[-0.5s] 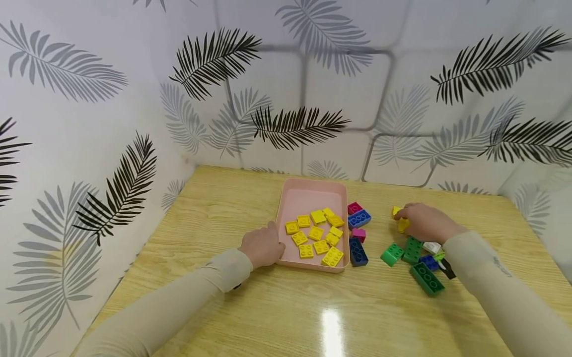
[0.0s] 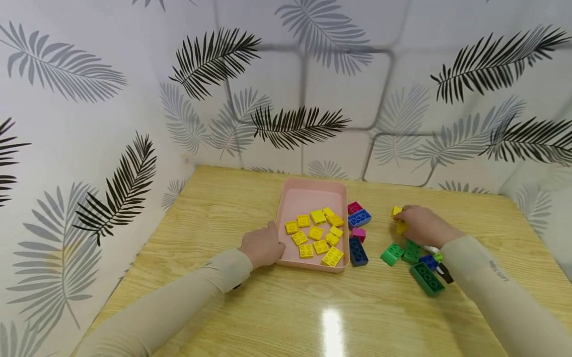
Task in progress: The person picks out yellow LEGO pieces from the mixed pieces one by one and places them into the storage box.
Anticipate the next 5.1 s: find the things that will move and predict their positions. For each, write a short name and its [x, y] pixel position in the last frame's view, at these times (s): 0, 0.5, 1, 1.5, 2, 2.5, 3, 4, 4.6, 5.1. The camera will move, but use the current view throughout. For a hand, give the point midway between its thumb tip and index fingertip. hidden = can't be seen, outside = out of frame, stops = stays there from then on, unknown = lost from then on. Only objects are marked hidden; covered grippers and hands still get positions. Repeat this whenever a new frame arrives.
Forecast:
yellow square LEGO brick: [400, 227] [397, 229] [390, 229] [360, 223] [312, 236] [295, 249] [292, 252] stops
right hand: [391, 223] [386, 226] [379, 227] [350, 223] [308, 236] [288, 246] [294, 246] [364, 214] [386, 211] [388, 211]

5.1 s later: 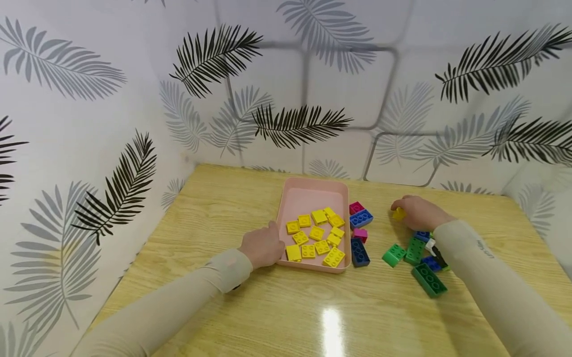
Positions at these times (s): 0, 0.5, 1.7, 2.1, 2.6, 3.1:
yellow square LEGO brick: [399, 213] [390, 208] [332, 198] [317, 198] [306, 203] [305, 207]
right hand: [390, 212] [381, 207] [326, 198] [312, 197] [304, 200] [307, 202]

